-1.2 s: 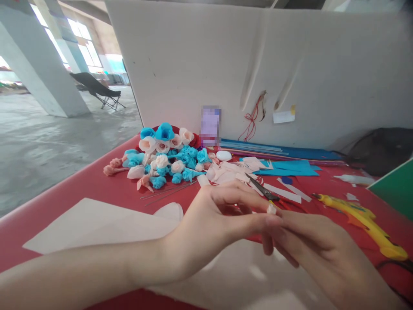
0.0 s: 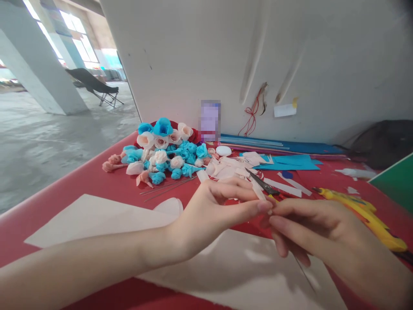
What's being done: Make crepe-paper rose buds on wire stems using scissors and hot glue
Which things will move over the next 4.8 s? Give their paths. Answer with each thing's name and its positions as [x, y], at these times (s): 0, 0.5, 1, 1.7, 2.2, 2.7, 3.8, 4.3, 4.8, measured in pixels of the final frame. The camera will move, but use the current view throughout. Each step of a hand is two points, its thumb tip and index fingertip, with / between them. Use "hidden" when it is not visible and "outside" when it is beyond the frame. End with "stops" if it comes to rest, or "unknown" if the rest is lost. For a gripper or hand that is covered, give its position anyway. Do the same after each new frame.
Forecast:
wire stem with pale pink paper bud: [271, 213] [271, 219] [274, 219] [269, 217] [282, 207] [250, 229] [245, 236] stops
left hand: [272, 205]/[275, 228] [274, 218]/[282, 232] [279, 220]/[285, 229] [275, 214]/[278, 223] [262, 206]/[275, 207] [231, 181]/[237, 188] [214, 195]/[222, 205] [216, 199]/[216, 207] [229, 174]/[210, 185]
right hand: [266, 221]/[273, 248] [268, 229]/[283, 268] [265, 223]/[268, 249] [260, 223]/[279, 259] [272, 211]/[279, 239] [241, 205]/[243, 223] [235, 215]/[236, 231] [236, 217]/[239, 233] [236, 215]/[238, 234]

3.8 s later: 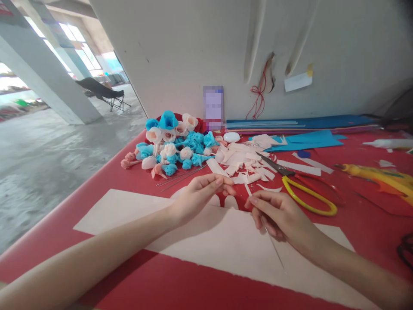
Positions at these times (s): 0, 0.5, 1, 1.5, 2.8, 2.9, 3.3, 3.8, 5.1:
wire stem with pale pink paper bud: [259, 215] [259, 216] [259, 214] [260, 215] [261, 217] [261, 217] [262, 218] [260, 215] [329, 177]
pale pink crepe-paper petal: [231, 203] [231, 203] [231, 203] [231, 203] [231, 203] [231, 203] [230, 201] [228, 201] [298, 154]
left hand: [224, 179]/[233, 188] [227, 183]/[227, 191] [238, 158]/[220, 170] [236, 154]/[233, 159] [228, 201]/[230, 204] [227, 203]/[229, 206] [222, 196]/[223, 200] [223, 196]/[223, 200] [302, 154]/[335, 169]
right hand: [247, 197]/[250, 211] [249, 198]/[252, 214] [248, 197]/[252, 214] [248, 197]/[254, 214] [249, 198]/[254, 216] [249, 198]/[255, 217] [249, 198]/[253, 215] [250, 196]/[248, 211] [310, 184]/[299, 194]

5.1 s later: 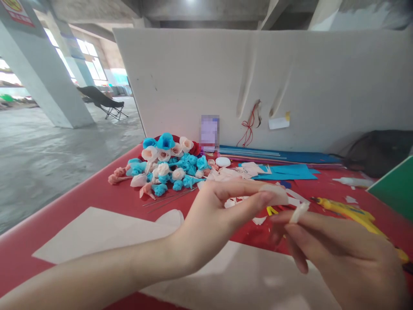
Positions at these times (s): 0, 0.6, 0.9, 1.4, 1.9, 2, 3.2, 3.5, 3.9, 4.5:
wire stem with pale pink paper bud: [296, 217] [288, 218] [282, 227] [291, 228] [286, 232] [285, 233] [279, 231] stops
pale pink crepe-paper petal: [274, 195] [289, 215] [285, 210] [290, 204] stops
left hand: [274, 198]/[297, 212] [294, 225]/[327, 230] [290, 218]/[313, 246] [283, 213]/[309, 218] [287, 222]/[294, 248] [292, 219]/[291, 246] [283, 211]/[290, 242] [287, 215]/[287, 242] [283, 213]/[288, 246] [281, 211]/[285, 247]
right hand: [282, 222]/[275, 230] [280, 225]/[295, 262] [279, 226]/[278, 251] [286, 221]/[286, 257] [281, 224]/[275, 252] [277, 220]/[271, 247] [275, 225]/[274, 256] [276, 225]/[278, 257] [276, 230]/[277, 257] [277, 229]/[278, 255]

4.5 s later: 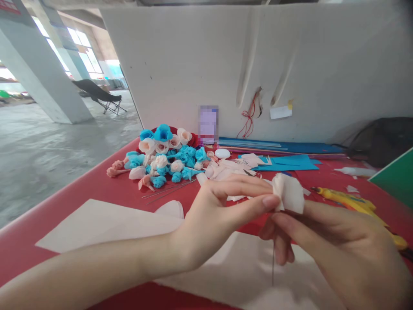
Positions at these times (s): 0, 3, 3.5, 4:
wire stem with pale pink paper bud: [275, 219] [285, 260] [288, 261] [288, 250]
pale pink crepe-paper petal: [288, 193] [282, 248] [285, 250] [284, 239]
left hand: [279, 198]/[282, 233] [273, 253]/[271, 256] [284, 255]/[290, 242] [277, 248]/[285, 234]

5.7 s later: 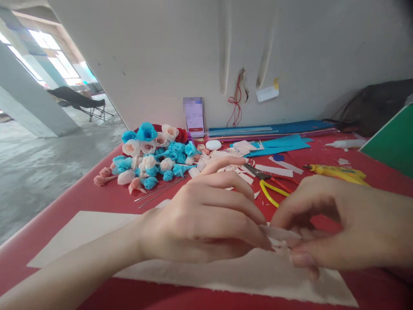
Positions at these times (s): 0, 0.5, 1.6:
right hand: [282, 258]/[271, 248] [281, 260]/[278, 262] [285, 257]/[281, 257]

